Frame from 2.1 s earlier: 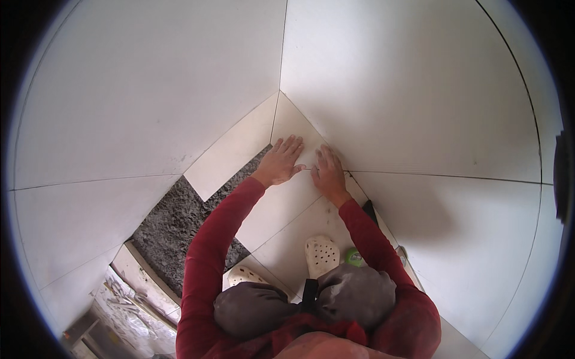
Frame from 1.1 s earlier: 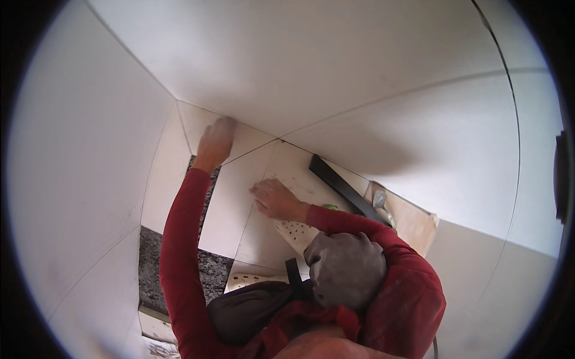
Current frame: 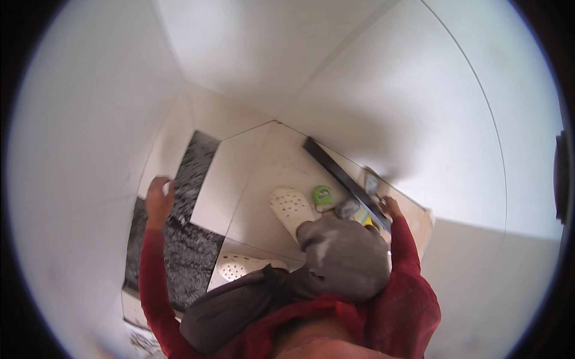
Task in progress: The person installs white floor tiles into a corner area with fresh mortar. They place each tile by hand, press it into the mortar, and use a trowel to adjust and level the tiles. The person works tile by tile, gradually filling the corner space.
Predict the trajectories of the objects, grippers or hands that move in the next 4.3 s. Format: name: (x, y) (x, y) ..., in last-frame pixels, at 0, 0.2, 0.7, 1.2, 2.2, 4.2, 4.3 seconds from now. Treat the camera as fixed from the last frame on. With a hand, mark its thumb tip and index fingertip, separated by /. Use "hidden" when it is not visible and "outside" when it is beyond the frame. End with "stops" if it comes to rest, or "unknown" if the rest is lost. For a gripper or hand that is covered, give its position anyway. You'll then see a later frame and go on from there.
metal trowel with yellow-tipped handle: (376, 190) (370, 183) (258, 128) (242, 111) (234, 107) stops
left hand: (171, 183)/(168, 181) (175, 177)/(170, 171) (219, 147)/(211, 128) (224, 145)/(213, 128) (222, 147)/(213, 129) stops
right hand: (376, 202)/(379, 199) (377, 193)/(378, 191) (264, 154)/(262, 144) (248, 134)/(252, 123) (247, 125)/(250, 127) (255, 121)/(259, 122) (255, 121)/(259, 122)

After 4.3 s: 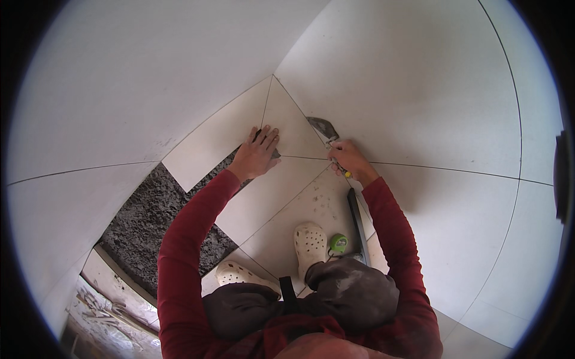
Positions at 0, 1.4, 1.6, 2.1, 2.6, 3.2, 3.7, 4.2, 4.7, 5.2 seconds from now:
metal trowel with yellow-tipped handle: (328, 135) (328, 135) (329, 135) (328, 140) (357, 230) (378, 241) (375, 243) (368, 262) (376, 259) (376, 259)
left hand: (279, 160)/(276, 137) (278, 159)/(275, 134) (278, 159)/(275, 134) (276, 159)/(274, 134) (263, 171)/(267, 150) (237, 171)/(239, 151) (242, 170)/(242, 150) (250, 177)/(248, 161) (248, 182)/(244, 167) (248, 185)/(246, 172)
right hand: (329, 154)/(332, 158) (327, 152)/(331, 157) (328, 152)/(331, 157) (324, 162)/(324, 159) (348, 247)/(352, 241) (371, 256)/(374, 251) (366, 259)/(370, 252) (368, 271)/(368, 269) (323, 207)/(324, 198) (308, 184)/(316, 170)

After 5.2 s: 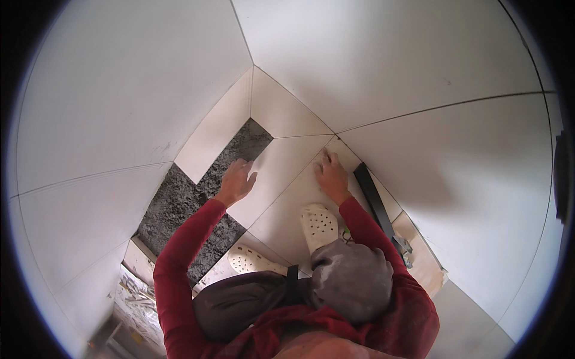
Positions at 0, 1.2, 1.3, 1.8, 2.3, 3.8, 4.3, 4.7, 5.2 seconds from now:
left hand: (254, 174)/(251, 163) (270, 156)/(266, 143) (271, 156)/(267, 144) (270, 157)/(269, 143) (227, 202)/(224, 200) (204, 176)/(190, 168) (201, 180)/(189, 173) (229, 213)/(226, 209) (249, 236)/(248, 239)
right hand: (317, 166)/(325, 150) (299, 160)/(301, 145) (298, 161)/(300, 146) (299, 162)/(301, 147) (311, 172)/(310, 162) (298, 203)/(294, 193) stops

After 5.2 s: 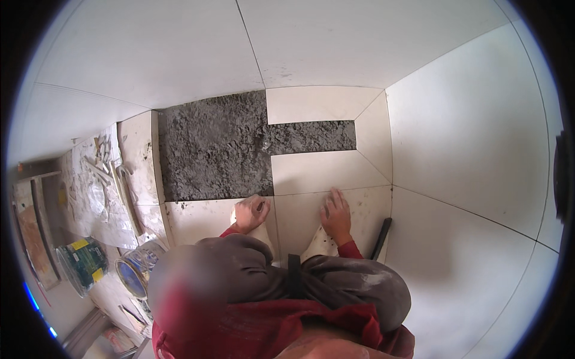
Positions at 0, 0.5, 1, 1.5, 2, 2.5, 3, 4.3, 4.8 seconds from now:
left hand: (268, 202)/(264, 203) (270, 202)/(265, 204) (267, 203)/(263, 205) (260, 200)/(257, 202) (262, 199)/(255, 201) (263, 201)/(258, 205) (265, 202)/(259, 204) (270, 203)/(263, 205) (245, 149)/(242, 147)
right hand: (323, 209)/(327, 200) (324, 210)/(328, 201) (322, 211)/(325, 203) (318, 209)/(322, 200) (319, 208)/(323, 199) (320, 209)/(324, 200) (319, 210)/(324, 201) (322, 211)/(327, 201) (357, 185)/(360, 183)

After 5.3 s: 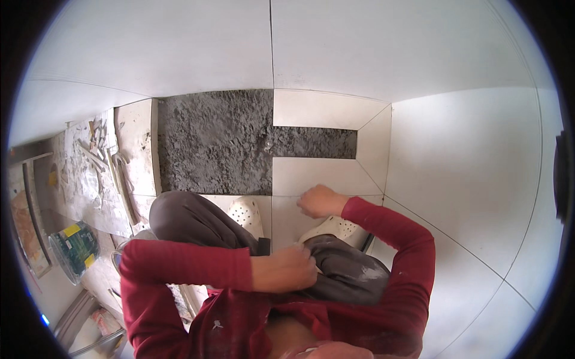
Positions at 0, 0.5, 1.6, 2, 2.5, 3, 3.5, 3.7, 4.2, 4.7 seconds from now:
left hand: (303, 275)/(302, 269) (290, 274)/(289, 267) (311, 272)/(312, 261) (302, 271)/(307, 257) (295, 271)/(302, 257) (298, 272)/(302, 258) (275, 169)/(274, 158) (278, 158)/(273, 153) (283, 162)/(277, 161) (283, 162)/(275, 170)
right hand: (309, 211)/(311, 208) (327, 233)/(332, 231) (336, 216)/(340, 215) (335, 218)/(340, 216) (333, 220)/(337, 216) (334, 219)/(337, 214) (337, 216)/(340, 213) (341, 207)/(345, 207) (343, 202)/(348, 202) (342, 201)/(346, 201)

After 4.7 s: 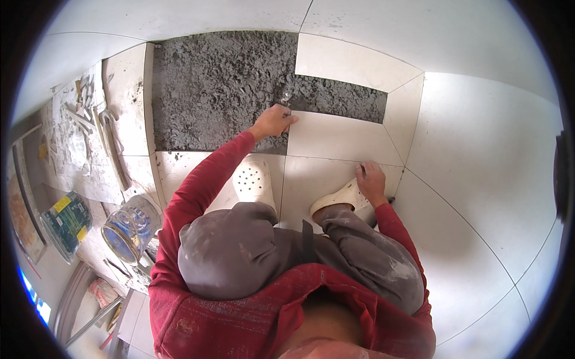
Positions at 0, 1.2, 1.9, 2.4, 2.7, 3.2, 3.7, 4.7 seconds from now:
left hand: (297, 118)/(286, 126) (295, 126)/(287, 128) (297, 122)/(288, 126) (297, 122)/(288, 128) (296, 122)/(288, 127) (296, 121)/(288, 127) (291, 108)/(286, 110) (301, 69)/(295, 80)
right hand: (358, 167)/(362, 166) (354, 168)/(359, 167) (332, 124)/(336, 116) (329, 123)/(335, 116) (328, 123)/(334, 116) (328, 123)/(334, 116) (332, 124)/(335, 118) (350, 82)/(348, 89)

